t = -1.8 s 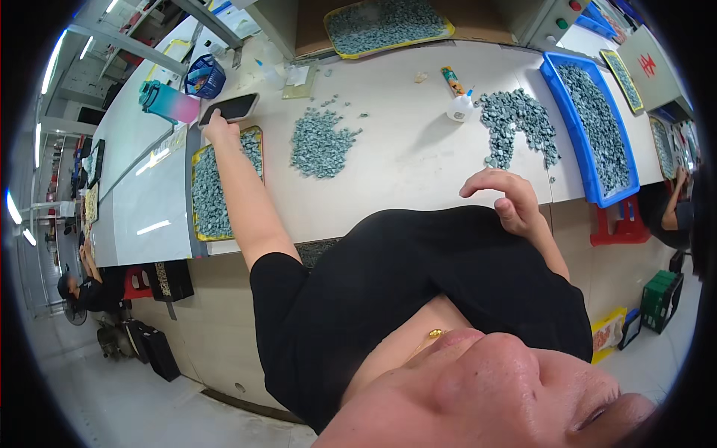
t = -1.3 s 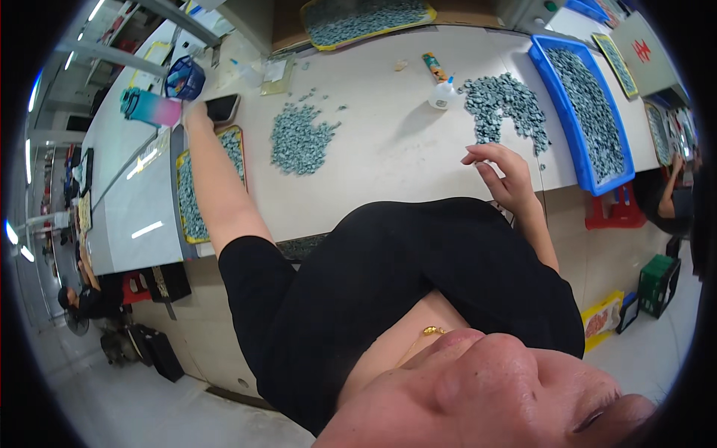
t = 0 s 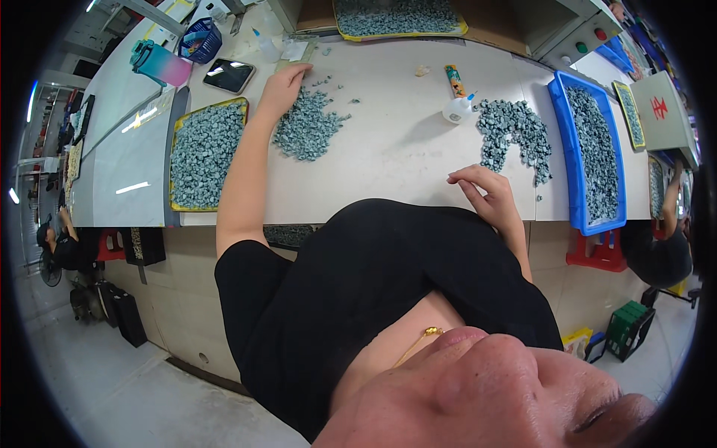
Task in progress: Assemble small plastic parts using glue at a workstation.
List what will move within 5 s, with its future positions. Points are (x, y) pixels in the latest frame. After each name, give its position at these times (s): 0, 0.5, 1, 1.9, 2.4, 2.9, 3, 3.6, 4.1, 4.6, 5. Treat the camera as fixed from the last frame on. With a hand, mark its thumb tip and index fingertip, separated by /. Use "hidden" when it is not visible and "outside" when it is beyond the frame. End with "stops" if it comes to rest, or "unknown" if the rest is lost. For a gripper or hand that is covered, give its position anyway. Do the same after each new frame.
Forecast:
pile of light grey-green plastic parts: (306, 125) (302, 128) (296, 114) (325, 117) (333, 109) (332, 114) (333, 115) (324, 115) (304, 112) stops
left hand: (301, 72)/(308, 66) (318, 76)/(327, 65) (354, 127)/(360, 111) (332, 129)/(312, 93) (335, 137)/(325, 97) (311, 110)/(302, 89) (313, 112)/(305, 90) (328, 139)/(322, 100) (357, 130)/(362, 106) (352, 121)/(354, 111) (355, 115)/(352, 112)
right hand: (461, 183)/(454, 177) (457, 180)/(449, 174) (456, 179)/(449, 173) (503, 155)/(502, 146) (481, 173)/(490, 157) (516, 174)/(555, 154) (508, 169)/(545, 144) (477, 153)/(500, 123) (488, 150)/(501, 128) (485, 132)/(483, 119) (487, 134)/(486, 126)

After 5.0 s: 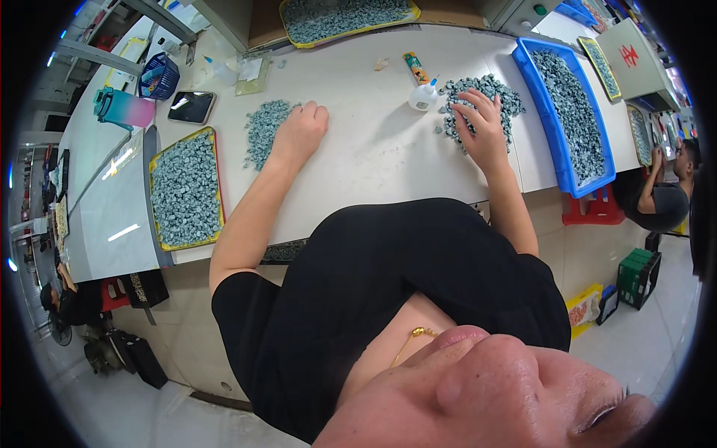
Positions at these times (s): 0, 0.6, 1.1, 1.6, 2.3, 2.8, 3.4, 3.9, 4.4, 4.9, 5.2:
white glue bottle with blue nozzle: (422, 96) (422, 96) (422, 96) (422, 103) (419, 108) (420, 107) (417, 105) (412, 107) (408, 105) (409, 101) (403, 73)
handful of small grey-green plastic parts: hidden (262, 109) (329, 117) (360, 139) (358, 136) (359, 134) (358, 141) stops
left hand: (322, 122)/(318, 121) (264, 93)/(264, 95) (330, 102)/(331, 104) (360, 112)/(370, 122) (361, 112)/(368, 112) (360, 108)/(371, 103) (360, 109)/(368, 114) (361, 110)/(369, 116) stops
right hand: (458, 116)/(455, 108) (454, 108)/(450, 99) (426, 108)/(442, 75) (410, 112)/(422, 94) (410, 121)/(415, 98) (410, 121)/(418, 98) (418, 117)/(416, 94) (421, 114)/(412, 96) (425, 111)/(407, 94) (425, 106)/(412, 91) (400, 85)/(404, 62)

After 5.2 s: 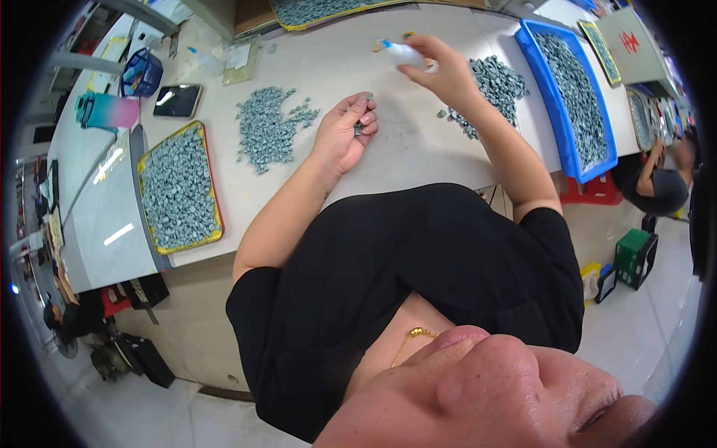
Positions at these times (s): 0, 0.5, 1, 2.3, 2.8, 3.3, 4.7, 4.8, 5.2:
white glue bottle with blue nozzle: (407, 55) (373, 62) stops
handful of small grey-green plastic parts: (357, 128) (359, 135) (365, 136) (370, 140) (371, 139) (368, 141) (362, 133) stops
left hand: (364, 99)/(371, 97) (360, 102)/(368, 107) (373, 103)/(381, 109) (379, 108)/(386, 115) (378, 105)/(388, 113) (384, 111)/(386, 120) (373, 104)/(378, 110) (375, 104)/(379, 111) (377, 108)/(383, 112)
right hand: (402, 67)/(406, 43) (423, 88)/(420, 74) (440, 115)/(433, 105) (395, 117)/(398, 106) (399, 120)/(400, 105) (401, 118)/(401, 111) (607, 370)/(651, 391) (611, 368)/(651, 387) (605, 377)/(649, 385)

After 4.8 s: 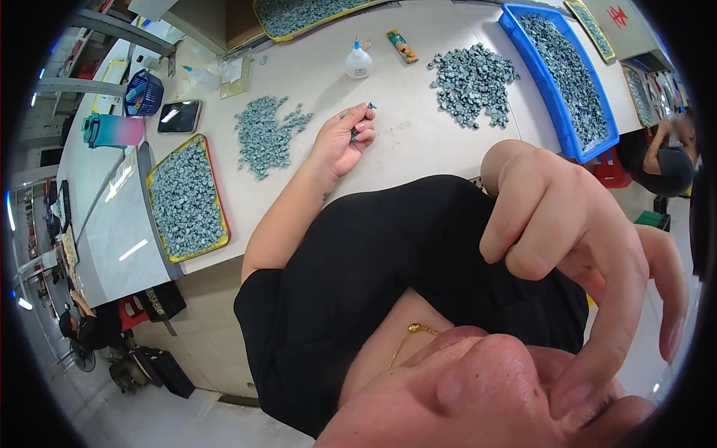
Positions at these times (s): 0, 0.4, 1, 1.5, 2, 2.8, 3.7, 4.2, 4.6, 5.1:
white glue bottle with blue nozzle: (357, 63) (357, 63) (357, 63) (357, 63) (357, 63) (359, 65) (400, 83) (394, 81) (393, 80) (396, 64)
handful of small grey-green plastic parts: (354, 133) (356, 135) (349, 134) (341, 118) (351, 128) (349, 131) (349, 137) stops
small dark grey-green plastic part: (371, 105) (375, 109) (364, 105) (371, 104) (379, 109) (380, 123) stops
left hand: (361, 104)/(367, 110) (365, 107)/(371, 111) (353, 105)/(358, 108) (362, 105)/(363, 106) (353, 105)/(360, 106) stops
right hand: (611, 349)/(657, 370) (605, 359)/(654, 368) (619, 265)/(619, 275) (381, 108)/(373, 96) (389, 111)/(383, 99) (355, 78)/(362, 58) (406, 87)/(400, 71) (412, 79)/(395, 69) (413, 74)/(394, 68) (393, 75)/(397, 51)

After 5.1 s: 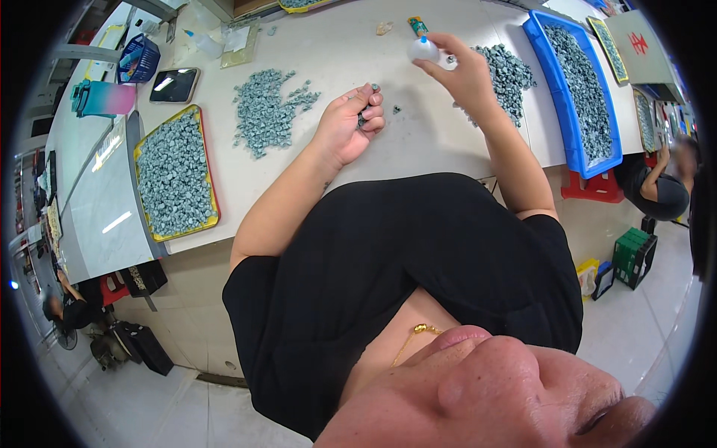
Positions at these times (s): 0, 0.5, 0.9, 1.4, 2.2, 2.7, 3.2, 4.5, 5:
white glue bottle with blue nozzle: (423, 52) (404, 63) (404, 63) (404, 63) (404, 63) (404, 63) (404, 63) (424, 69) (422, 73)
handful of small grey-green plastic parts: (361, 121) (361, 122) (366, 124) (366, 125) (368, 127) (369, 124) (360, 105) (360, 117) (356, 115)
small dark grey-green plastic part: hidden hidden (458, 101) (441, 97) (387, 92) (384, 90) (388, 91) (396, 97) (396, 97)
right hand: (417, 63)/(425, 39) (455, 70)/(454, 58) (462, 103)/(461, 98) (442, 100)/(444, 96) (399, 98)/(392, 85) (395, 101)/(391, 85) (395, 101)/(394, 88) (411, 81)/(418, 59) (414, 85)/(415, 60)

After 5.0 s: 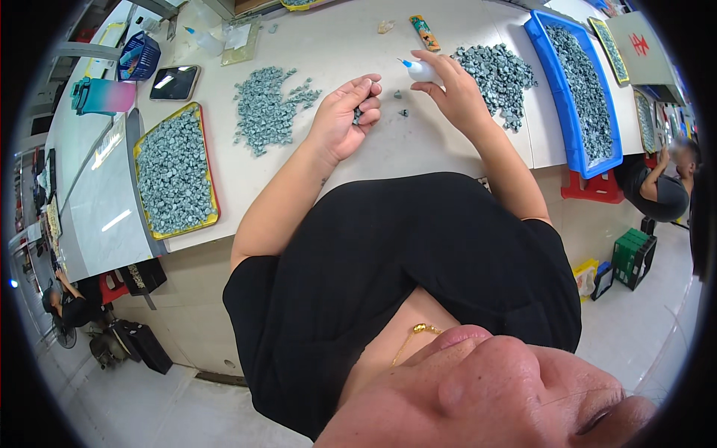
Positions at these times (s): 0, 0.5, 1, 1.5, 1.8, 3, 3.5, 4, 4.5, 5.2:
handful of small grey-green plastic parts: (357, 113) (355, 114) (358, 117) (359, 117) (359, 117) (363, 122) (366, 124) (367, 125) (357, 104) (358, 104)
small dark grey-green plastic part: hidden hidden hidden hidden hidden (446, 70) (392, 81) (384, 90) (389, 89) hidden
left hand: (366, 82)/(379, 79) (358, 77)/(367, 83) (360, 75)/(368, 88) (361, 77)/(369, 92) (361, 78)/(368, 91) (369, 82)/(379, 89) (373, 84)/(383, 97) (373, 84)/(382, 97) (377, 86)/(381, 96) (379, 94)/(383, 100)
right hand: (415, 84)/(417, 59) (420, 81)/(421, 58) (429, 73)/(419, 58) (434, 70)/(416, 58) (436, 70)/(418, 58) (451, 73)/(448, 66) (403, 85)/(397, 74) (396, 94)/(392, 84) (395, 100)/(399, 90) (433, 25)/(436, 13)

